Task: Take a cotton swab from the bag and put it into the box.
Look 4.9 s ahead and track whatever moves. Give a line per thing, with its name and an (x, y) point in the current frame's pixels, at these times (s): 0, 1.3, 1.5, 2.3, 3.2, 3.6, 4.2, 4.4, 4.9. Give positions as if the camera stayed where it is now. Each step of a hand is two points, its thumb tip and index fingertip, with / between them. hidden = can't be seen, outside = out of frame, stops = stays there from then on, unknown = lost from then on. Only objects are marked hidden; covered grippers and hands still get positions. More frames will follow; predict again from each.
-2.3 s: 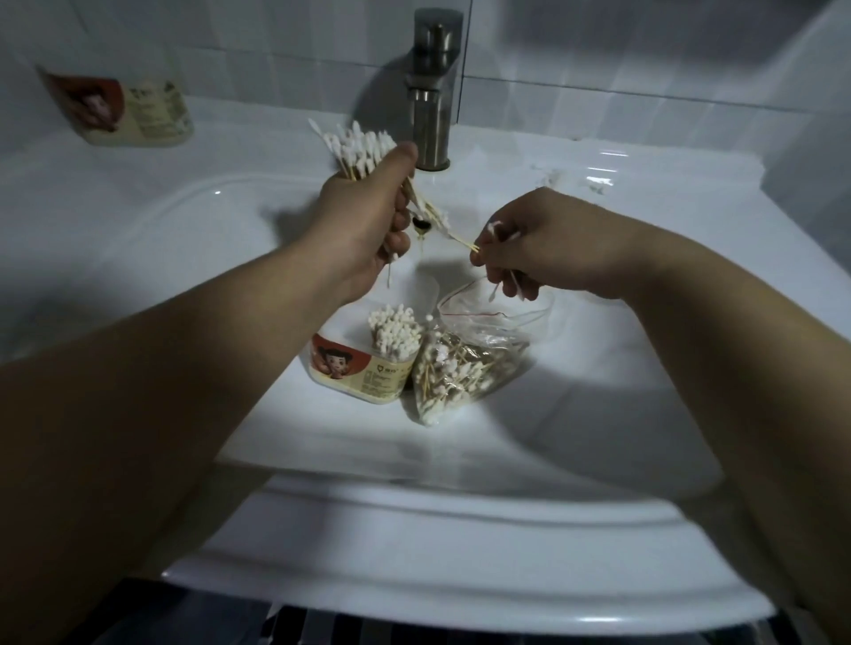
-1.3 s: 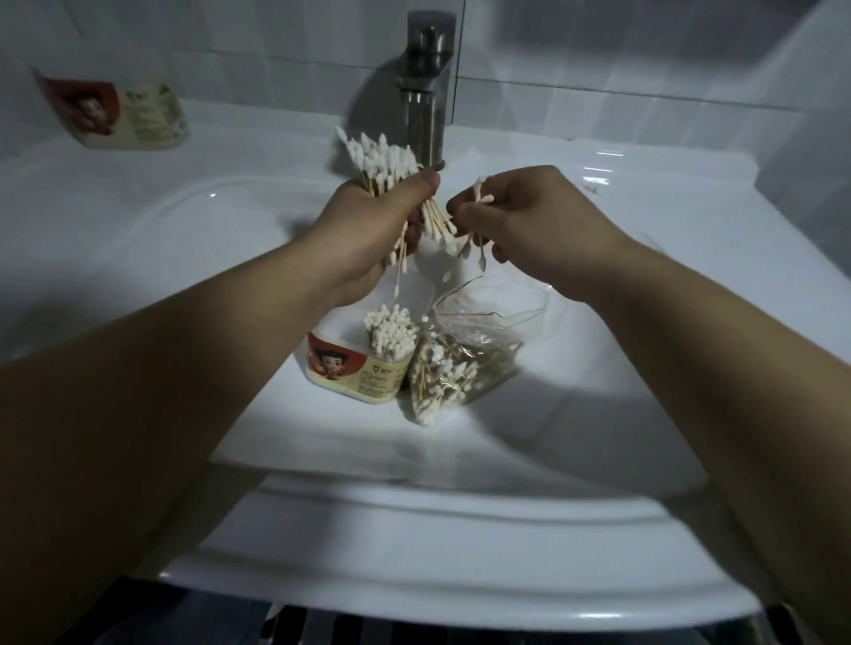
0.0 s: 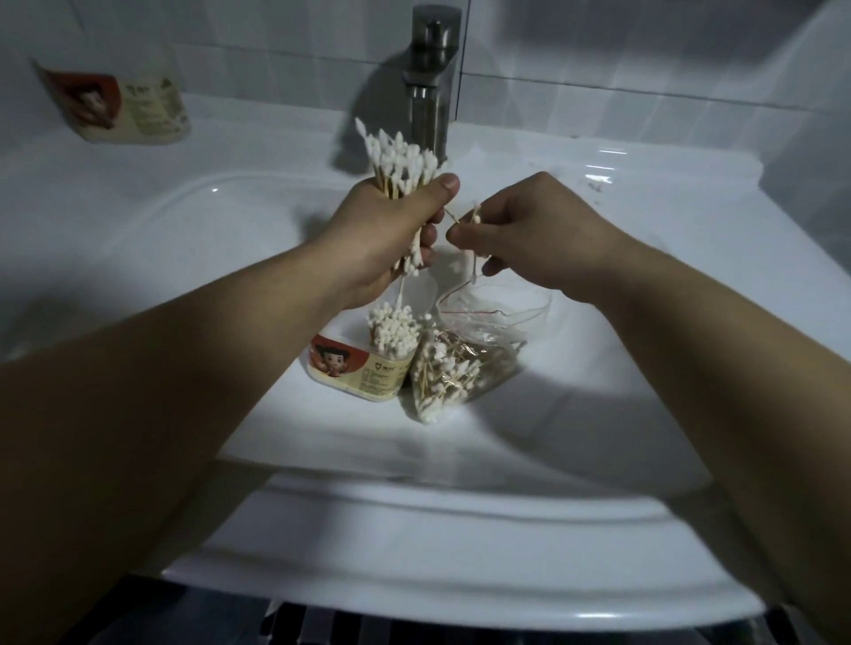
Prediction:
large bunch of cotton swabs: (404, 189) (426, 210) (425, 212) (404, 225) (422, 238) (428, 233) (435, 226) (447, 241) (449, 227)
left hand: (450, 183)/(439, 193) (463, 229)/(463, 230) (462, 231)/(464, 230) (446, 201)/(465, 207) (463, 239)/(475, 242) (467, 250)/(479, 254) (456, 267)/(471, 264) (473, 290)/(476, 275) (484, 279)/(454, 220)
right hand: (456, 232)/(474, 253) (476, 192)/(468, 191) (464, 179)/(445, 207) (391, 327)/(418, 146) (408, 314)/(419, 161) (404, 295)/(418, 176) (404, 270)/(420, 162) (430, 198)/(422, 148) (432, 205)/(432, 220)

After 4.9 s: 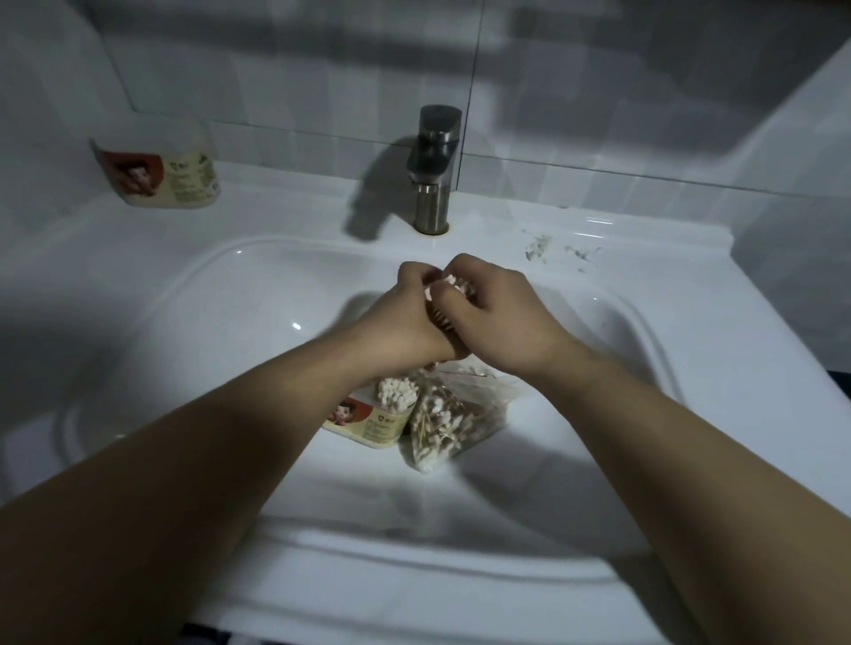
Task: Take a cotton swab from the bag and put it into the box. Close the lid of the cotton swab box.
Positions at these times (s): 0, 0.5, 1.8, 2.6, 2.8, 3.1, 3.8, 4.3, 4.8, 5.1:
cotton swab box with cartoon label: (371, 414) (371, 414) (352, 399) (352, 400) (352, 405) (353, 408) (335, 397) (368, 398) stops
large bunch of cotton swabs: (445, 299) (449, 299) (371, 355) (362, 362) hidden hidden hidden (359, 373) stops
left hand: (476, 346)/(451, 290) (411, 237)/(449, 258) (336, 309)/(348, 322) (339, 312)/(349, 323) (339, 312)/(347, 322) (337, 311)/(354, 321) (333, 305)/(352, 317) (350, 338)/(359, 320) (341, 338)/(363, 317) (339, 316)/(354, 318)
right hand: (431, 282)/(431, 295) (468, 241)/(461, 280) (345, 323)/(366, 329) (342, 332)/(362, 327) (333, 336)/(351, 331) (324, 343)/(346, 317) (303, 412)/(323, 332) (430, 332)/(428, 316) (441, 331)/(426, 323) (420, 341)/(409, 355)

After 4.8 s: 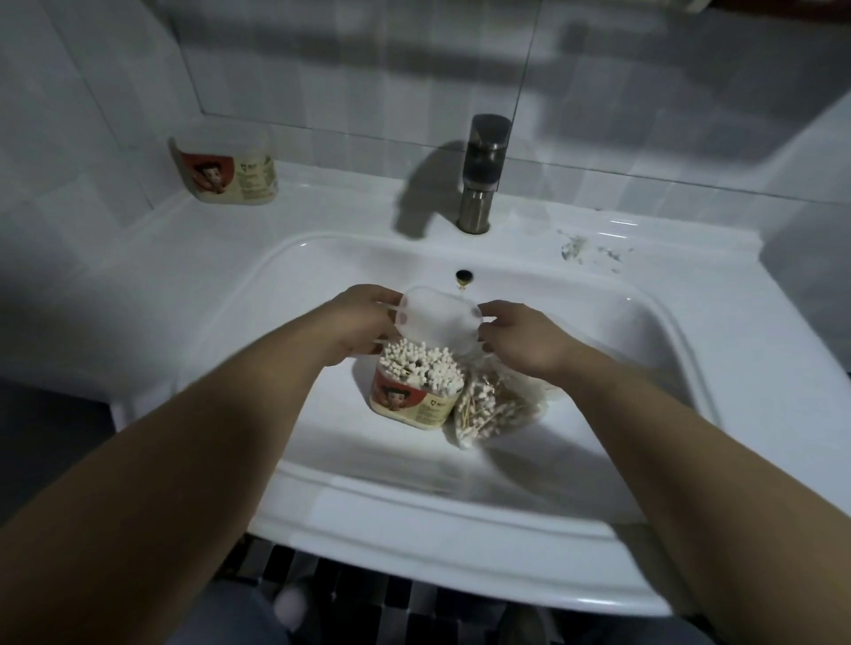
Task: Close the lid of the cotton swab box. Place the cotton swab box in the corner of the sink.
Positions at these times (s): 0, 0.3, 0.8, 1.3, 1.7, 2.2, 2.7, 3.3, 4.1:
cotton swab box with cartoon label: (418, 384) (417, 385) (418, 385) (418, 379) (428, 324) (333, 265) (187, 215) stops
cotton swab box with cartoon label: (227, 165) (227, 165) (227, 165) (227, 165) (227, 165) (227, 165) (227, 165) (230, 152) (273, 100)
left hand: (393, 328)/(412, 310) (394, 308)/(407, 311) (396, 374)/(416, 344) (397, 375)/(418, 345) (397, 342)/(409, 276) (292, 267)/(296, 208) (147, 205)/(162, 183) (166, 115)/(156, 101) (223, 88)/(199, 33)
right hand: (484, 325)/(469, 316) (469, 333)/(458, 345) (456, 385)/(442, 348) (431, 407)/(441, 344) (443, 348)/(457, 292) (336, 277)/(350, 227) (185, 229)/(204, 184) (243, 152)/(260, 122) (275, 86)/(307, 38)

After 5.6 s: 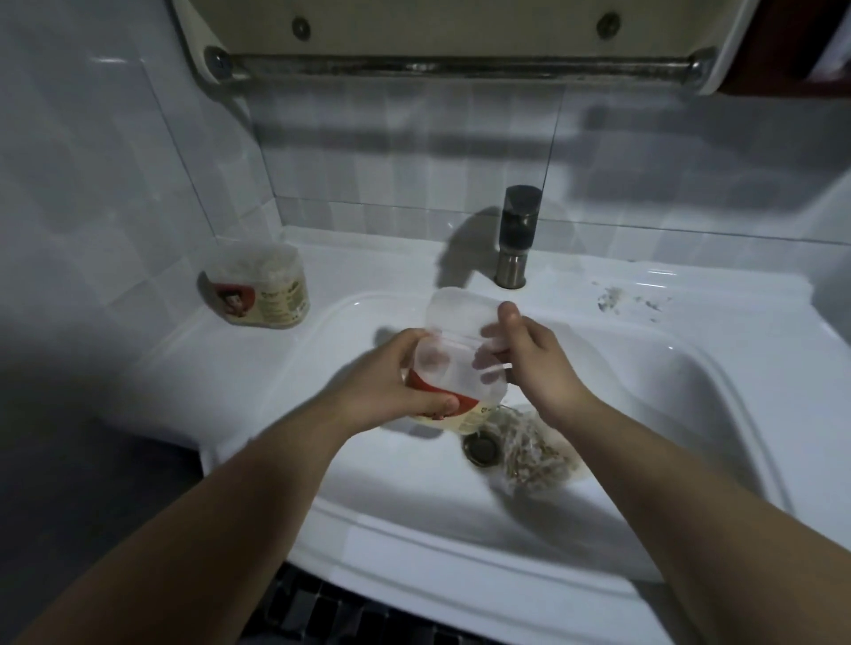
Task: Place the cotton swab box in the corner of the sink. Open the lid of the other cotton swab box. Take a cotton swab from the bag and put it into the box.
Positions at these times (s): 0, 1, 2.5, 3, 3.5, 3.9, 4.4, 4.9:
cotton swab box with cartoon label: (456, 384) (434, 398) (468, 451) stops
left hand: (464, 411)/(440, 325) (444, 428)/(424, 358) (526, 425)/(528, 418) (508, 414)/(523, 416) (509, 411)/(523, 412) (509, 406)/(524, 405) (506, 401)/(518, 399) (545, 389)/(544, 334)
right hand: (506, 299)/(483, 331) (506, 356)/(500, 378) (523, 426)/(528, 423) (524, 429)/(521, 427) (529, 426)/(527, 430) (537, 421)/(554, 435) (550, 402)/(536, 401) (552, 387)/(539, 394)

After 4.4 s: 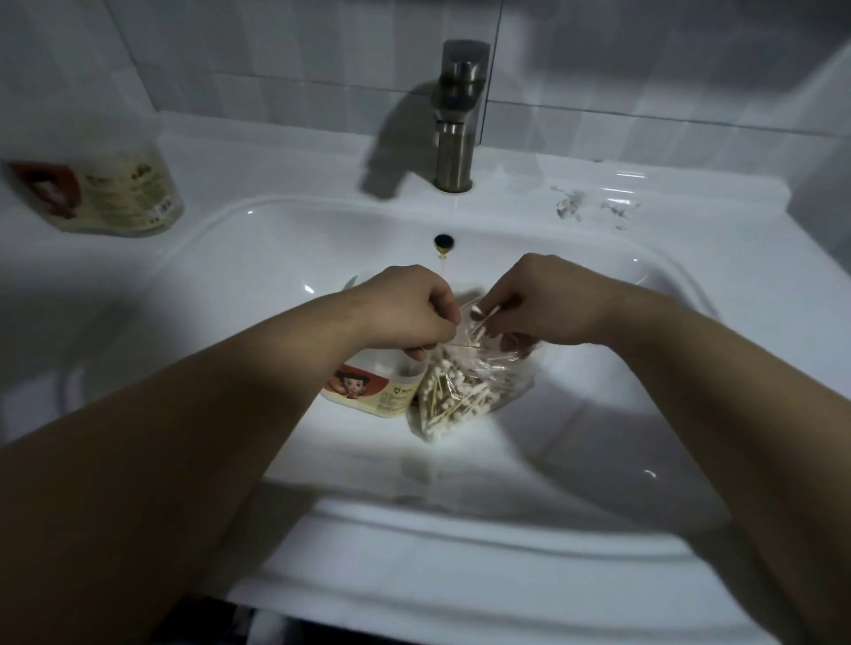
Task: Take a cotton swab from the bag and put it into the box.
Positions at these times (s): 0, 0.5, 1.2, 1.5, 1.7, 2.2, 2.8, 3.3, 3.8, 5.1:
small bunch of cotton swabs: (480, 323) (488, 311) (477, 274) (463, 266) (459, 271) (448, 255) (461, 267) (464, 271) (463, 275) (461, 288)
left hand: (443, 326)/(458, 323) (490, 308)/(491, 242) (473, 291)/(494, 309) (462, 268)/(480, 285) (460, 272)/(484, 283) (452, 264)/(467, 274) (463, 277)/(475, 291) (464, 284)/(475, 300) (462, 284)/(470, 305) (459, 294)/(466, 313)
right hand: (496, 325)/(479, 325) (499, 306)/(483, 315) (484, 277)/(476, 273) (498, 260)/(488, 244) (489, 247)/(473, 247) (499, 347)/(484, 353) (478, 349)/(495, 359) (475, 352)/(493, 364) (479, 349)/(490, 364) (490, 329)/(475, 344)

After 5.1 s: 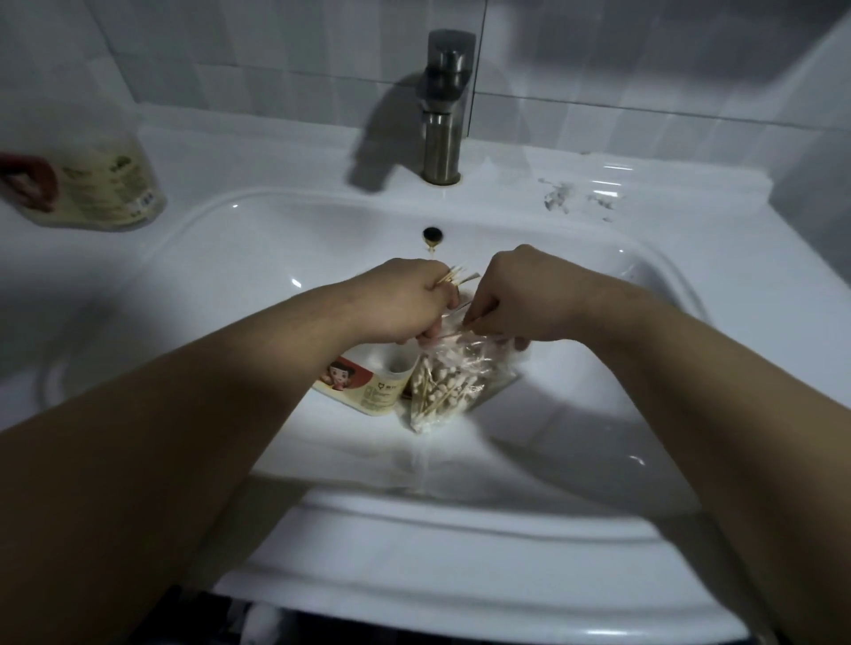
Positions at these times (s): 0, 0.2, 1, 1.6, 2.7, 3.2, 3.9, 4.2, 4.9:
small bunch of cotton swabs: (449, 281) (445, 281) (452, 247) (446, 234) (403, 237) (419, 233) (433, 235) (393, 229) (402, 219)
left hand: (447, 286)/(455, 305) (441, 285)/(447, 306) (461, 270)/(460, 274) (428, 255)/(450, 253) (383, 211)/(406, 220) (407, 198)/(423, 220) (430, 204)/(436, 227) (379, 192)/(401, 212) (431, 214)/(437, 227)
right hand: (479, 321)/(464, 336) (489, 307)/(468, 308) (502, 256)/(496, 247) (491, 247)/(490, 243) (471, 251)/(465, 243) (459, 262)/(451, 251) (460, 255)/(449, 241) (460, 261)/(453, 250) (477, 231)/(474, 224)

